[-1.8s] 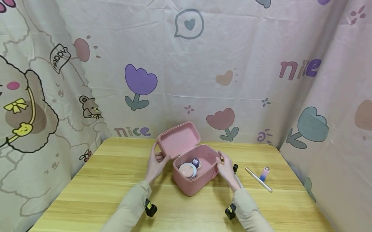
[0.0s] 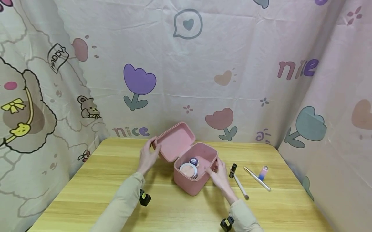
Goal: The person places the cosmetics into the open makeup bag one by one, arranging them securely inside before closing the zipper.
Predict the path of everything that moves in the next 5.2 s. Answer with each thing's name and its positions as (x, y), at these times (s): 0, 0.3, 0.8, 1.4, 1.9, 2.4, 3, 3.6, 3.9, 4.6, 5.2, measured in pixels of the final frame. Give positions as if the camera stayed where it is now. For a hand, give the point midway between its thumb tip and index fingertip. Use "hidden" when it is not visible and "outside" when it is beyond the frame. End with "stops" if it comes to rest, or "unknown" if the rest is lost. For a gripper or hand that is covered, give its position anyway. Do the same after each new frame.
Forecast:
left hand: (154, 141) (153, 144) (153, 147) (154, 153) (155, 157) (149, 152) stops
right hand: (208, 162) (208, 161) (208, 160) (207, 162) (207, 164) (208, 165) (208, 165) (208, 164) (211, 161) (244, 159) (237, 182)

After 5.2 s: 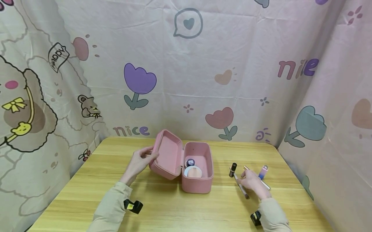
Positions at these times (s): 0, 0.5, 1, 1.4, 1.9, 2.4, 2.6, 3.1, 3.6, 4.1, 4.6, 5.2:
white makeup brush with brown bristles: (241, 186) (240, 185) (243, 177) (245, 161) (238, 153) (235, 159) (234, 160) (234, 159) (233, 153) (227, 150) (219, 144) (209, 146)
right hand: (237, 182) (238, 191) (241, 185) (243, 166) (239, 160) (236, 161) (236, 162) (238, 158) (237, 151) (229, 142) (219, 138) (204, 138)

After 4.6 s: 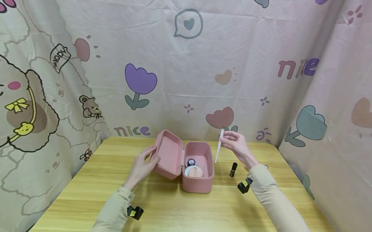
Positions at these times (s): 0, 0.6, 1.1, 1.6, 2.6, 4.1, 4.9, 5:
white makeup brush with brown bristles: (220, 144) (209, 146) (204, 150) (202, 154) (198, 165) stops
right hand: (219, 137) (205, 138) (197, 145) (194, 149) (206, 143) (244, 169) (247, 178) (247, 178)

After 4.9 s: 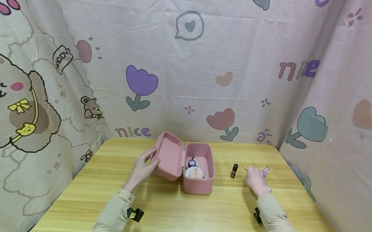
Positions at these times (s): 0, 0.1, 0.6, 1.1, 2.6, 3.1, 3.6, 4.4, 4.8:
silver makeup brush with gold tip: (257, 179) (257, 179) (252, 180) hidden (248, 165) (245, 158) (238, 152) (220, 147) (213, 147)

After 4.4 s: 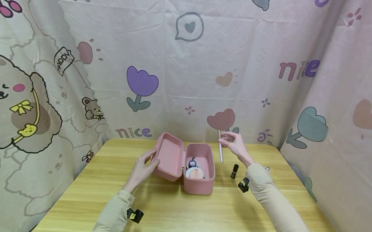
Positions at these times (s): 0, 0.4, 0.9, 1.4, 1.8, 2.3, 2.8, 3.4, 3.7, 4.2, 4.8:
silver makeup brush with gold tip: (220, 147) (213, 147) (207, 149) (204, 153) (204, 157) (201, 166) stops
right hand: (217, 138) (209, 138) (201, 141) (198, 146) (197, 150) (198, 150) (202, 148) (216, 148) (225, 150) (236, 159) (232, 166)

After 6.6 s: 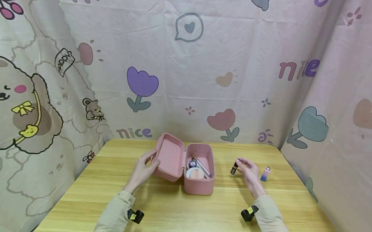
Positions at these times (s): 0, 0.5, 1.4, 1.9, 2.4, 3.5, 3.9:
small black cosmetic bottle: (235, 168) (232, 161) (225, 151) (217, 146) (211, 145) (204, 151) (202, 153)
right hand: (235, 161) (233, 154) (224, 142) (217, 138) (209, 137) (200, 144) (198, 146)

